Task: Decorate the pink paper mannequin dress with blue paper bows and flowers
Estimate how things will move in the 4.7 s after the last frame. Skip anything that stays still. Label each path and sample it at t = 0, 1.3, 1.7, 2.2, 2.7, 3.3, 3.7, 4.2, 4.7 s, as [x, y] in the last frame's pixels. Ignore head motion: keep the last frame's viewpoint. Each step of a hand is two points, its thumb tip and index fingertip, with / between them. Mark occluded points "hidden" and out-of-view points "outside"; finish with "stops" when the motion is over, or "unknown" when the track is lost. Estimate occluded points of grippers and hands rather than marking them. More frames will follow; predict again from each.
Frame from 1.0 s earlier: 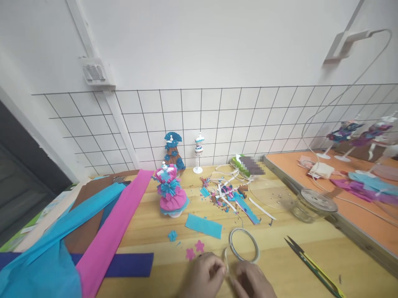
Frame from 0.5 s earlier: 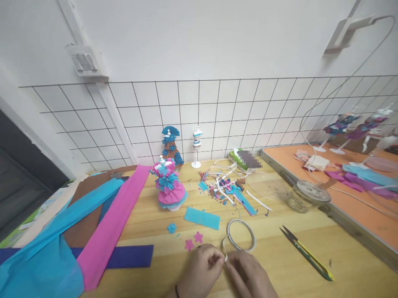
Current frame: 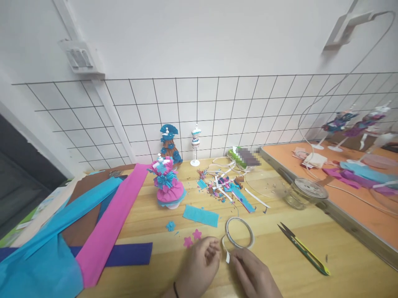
yellow and black thread snips: [304, 249] [304, 249] [304, 249] [304, 249] [298, 241] [248, 257] [245, 259] [240, 260] [239, 261]
left hand: [216, 255]/[221, 246] [219, 265]/[223, 233] [223, 268]/[231, 238] [222, 266]/[228, 236] [222, 262]/[219, 228] [224, 259]/[213, 221] [222, 255]/[213, 222] [222, 255]/[211, 220] [223, 259]/[212, 222]
right hand: [237, 259]/[231, 264] [233, 273]/[225, 272] [234, 272]/[228, 275] [250, 262]/[241, 243] [308, 260]/[297, 243] [250, 264]/[241, 254] [241, 261]/[234, 257] [238, 263]/[230, 256] [237, 264]/[229, 259]

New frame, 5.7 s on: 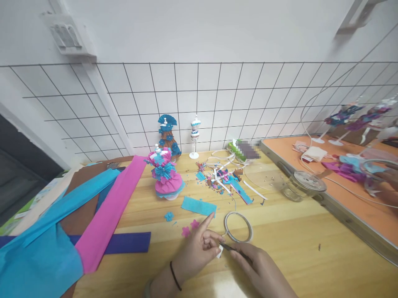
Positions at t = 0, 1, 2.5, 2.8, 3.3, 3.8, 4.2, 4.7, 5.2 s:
yellow and black thread snips: [235, 252] [276, 234] [286, 244] stops
left hand: [222, 251]/[212, 214] [216, 247]/[210, 214] [215, 244]/[210, 216] [210, 241]/[211, 220] [215, 244]/[214, 225] [221, 249]/[223, 265] [221, 248]/[225, 259] [217, 249]/[222, 262] [219, 260]/[226, 272]
right hand: [232, 252]/[224, 250] [276, 240]/[276, 237] [229, 254]/[219, 249] [228, 254]/[218, 245] [230, 252]/[222, 251] [226, 250]/[220, 256] [226, 251]/[220, 254] [227, 255]/[218, 247] [227, 247]/[227, 261]

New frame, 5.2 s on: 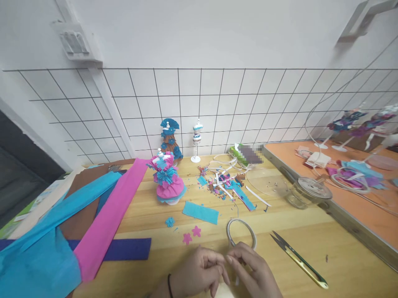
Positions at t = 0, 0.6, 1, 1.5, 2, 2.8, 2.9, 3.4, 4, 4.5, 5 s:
left hand: [221, 271]/[229, 284] [223, 265]/[227, 281] [225, 271]/[230, 286] [183, 214]/[184, 209] [165, 207]/[162, 206] [172, 203]/[171, 205] stops
right hand: [230, 256]/[231, 272] [228, 258]/[224, 261] [230, 261]/[224, 267] [234, 249]/[241, 271] [200, 233]/[202, 232] [175, 206]/[179, 200] [175, 206]/[180, 200] [169, 204]/[175, 205] [170, 202]/[177, 204] [173, 202]/[179, 204] [174, 204]/[179, 207]

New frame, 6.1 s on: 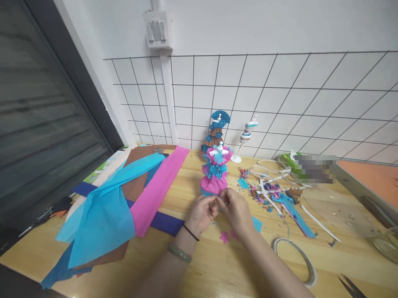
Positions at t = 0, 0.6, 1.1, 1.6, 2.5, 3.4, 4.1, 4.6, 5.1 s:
pink paper flower: [235, 236] [235, 236] [235, 236] [235, 236] [235, 236] [234, 231] [229, 230] [232, 226] [229, 219]
left hand: [216, 198]/[212, 199] [216, 197]/[212, 199] [214, 197]/[213, 198] [214, 197]/[213, 197] [212, 198]/[208, 199] [209, 198]/[207, 198] [226, 224]/[226, 218] [233, 228]/[228, 209] [229, 225]/[228, 208]
right hand: [219, 197]/[222, 201] [218, 199]/[220, 199] [219, 197]/[220, 199] [220, 199]/[217, 197] [241, 235]/[232, 223] [238, 228]/[235, 217] [235, 230]/[230, 216] [236, 222]/[236, 210] [231, 220]/[234, 208]

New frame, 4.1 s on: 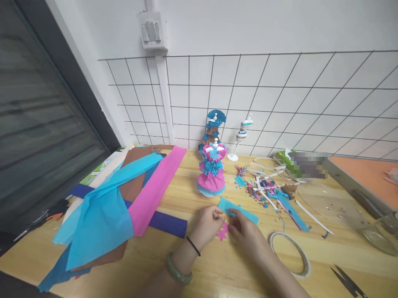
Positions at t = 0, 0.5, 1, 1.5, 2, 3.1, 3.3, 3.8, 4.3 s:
pink paper flower: [226, 226] [229, 222] [226, 215] [216, 203] [211, 196] stops
left hand: [223, 221]/[224, 215] [230, 224]/[225, 206] [226, 221]/[225, 205] [212, 200]/[210, 197] [206, 193]/[212, 193] [207, 192]/[216, 191] [207, 193]/[215, 191] [206, 193]/[210, 193] [210, 198]/[207, 198]
right hand: [232, 226]/[228, 213] [233, 219]/[233, 207] [228, 216]/[231, 205] [221, 202]/[225, 192] [214, 195]/[220, 183] [213, 191]/[221, 180] [213, 191]/[220, 180] [214, 192]/[221, 180] [224, 197]/[228, 188]

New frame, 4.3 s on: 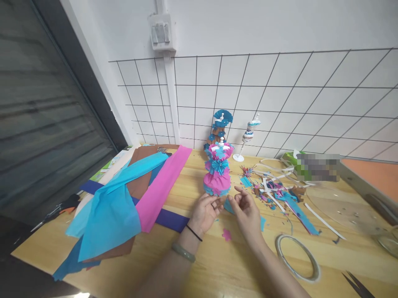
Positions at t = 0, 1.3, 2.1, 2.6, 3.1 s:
left hand: [217, 197]/[213, 197] [225, 200]/[216, 197] [222, 198]/[217, 193] stops
right hand: [231, 196]/[235, 188] [223, 138]/[218, 134] [223, 139]/[224, 145] [223, 139]/[222, 142] [255, 176]/[252, 177]

